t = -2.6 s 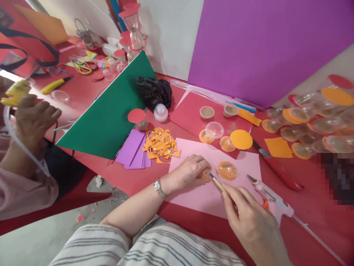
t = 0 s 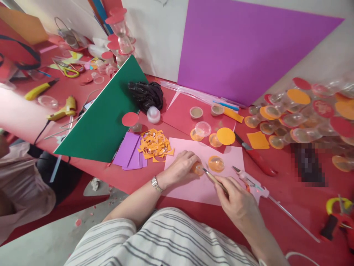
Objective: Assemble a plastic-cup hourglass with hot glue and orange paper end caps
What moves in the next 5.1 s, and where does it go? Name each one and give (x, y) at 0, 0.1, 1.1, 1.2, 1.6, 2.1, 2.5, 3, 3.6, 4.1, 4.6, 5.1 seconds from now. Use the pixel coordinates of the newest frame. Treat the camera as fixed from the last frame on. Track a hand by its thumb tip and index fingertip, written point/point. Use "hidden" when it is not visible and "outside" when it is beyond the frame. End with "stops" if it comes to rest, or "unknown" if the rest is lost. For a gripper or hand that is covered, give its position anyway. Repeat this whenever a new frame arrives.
right hand: (218, 182)/(213, 179) (218, 182)/(213, 179) (219, 185)/(214, 179) (218, 185)/(213, 179) (217, 182)/(212, 177) (217, 178)/(210, 172) (222, 183)/(212, 174) (218, 183)/(213, 176) (216, 180)/(210, 173) (220, 186)/(214, 177) stops

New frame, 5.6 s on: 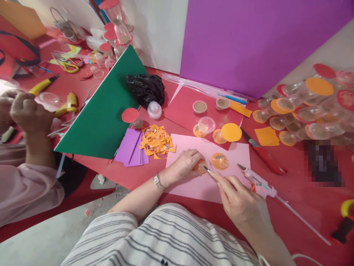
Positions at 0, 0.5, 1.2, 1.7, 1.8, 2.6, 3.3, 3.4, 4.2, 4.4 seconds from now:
left hand: (205, 173)/(204, 164) (203, 177)/(205, 163) (203, 174)/(205, 164) (197, 171)/(209, 164) (200, 174)/(208, 163) (204, 172)/(206, 165) (198, 171)/(209, 163) (199, 172)/(208, 162) (203, 172)/(205, 163) (203, 172)/(205, 164)
right hand: (221, 181)/(213, 172) (222, 182)/(218, 174) (222, 178)/(213, 168) (224, 184)/(218, 175) (223, 184)/(219, 176) (220, 179)/(214, 172) (224, 183)/(219, 176) (223, 183)/(218, 176) (220, 179)/(214, 172) (221, 178)/(213, 169)

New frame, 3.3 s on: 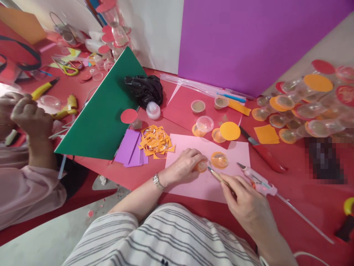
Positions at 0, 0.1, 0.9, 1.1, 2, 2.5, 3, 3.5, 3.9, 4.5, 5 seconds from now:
wooden-handled craft knife: (221, 180) (219, 179) (216, 176) (215, 175) (216, 177) (215, 175) (219, 180) (215, 176) (214, 175) (219, 180) (215, 176)
right hand: (223, 182)/(218, 175) (222, 182)/(217, 175) (219, 178)/(213, 171) (220, 177)/(212, 168) (219, 180)/(214, 173) (218, 178)/(212, 170) (222, 183)/(217, 174) (218, 179)/(214, 172) (218, 177)/(211, 168) (222, 183)/(218, 175) (217, 178)/(212, 171)

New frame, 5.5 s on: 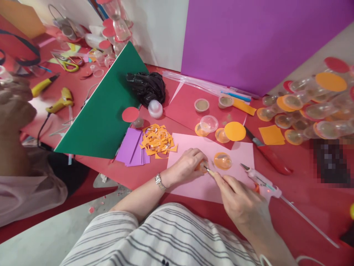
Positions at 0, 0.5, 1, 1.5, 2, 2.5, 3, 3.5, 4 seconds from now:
wooden-handled craft knife: (215, 176) (223, 179) (225, 172) (222, 171) (225, 170) (229, 168) (235, 171) (209, 172) (202, 175)
left hand: (205, 171)/(207, 165) (204, 171)/(209, 163) (212, 174)/(210, 161) (213, 174)/(210, 164) (213, 175)/(209, 163) (211, 177)/(209, 163) (214, 181)/(211, 160) (176, 138)/(179, 139) (157, 135)/(164, 130)
right hand: (228, 183)/(214, 173) (228, 182)/(223, 174) (215, 172)/(215, 172) (215, 170)/(215, 174) (216, 170)/(218, 172) (219, 168)/(221, 172) (219, 169)/(219, 175) (208, 172)/(205, 162) (212, 174)/(202, 165)

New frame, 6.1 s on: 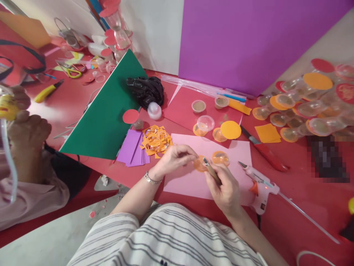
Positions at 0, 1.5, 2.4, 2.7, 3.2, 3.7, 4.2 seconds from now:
wooden-handled craft knife: (212, 172) (219, 183) (212, 177) (212, 177) (211, 174) (212, 180) (210, 178)
left hand: (198, 155)/(193, 159) (204, 172)/(205, 161) (205, 170)/(205, 162) stops
right hand: (208, 172)/(204, 169) (218, 182)/(218, 180) (211, 175)/(209, 171) (212, 175)/(209, 171) (211, 173)/(208, 169) (212, 180)/(208, 175) (210, 177)/(205, 173)

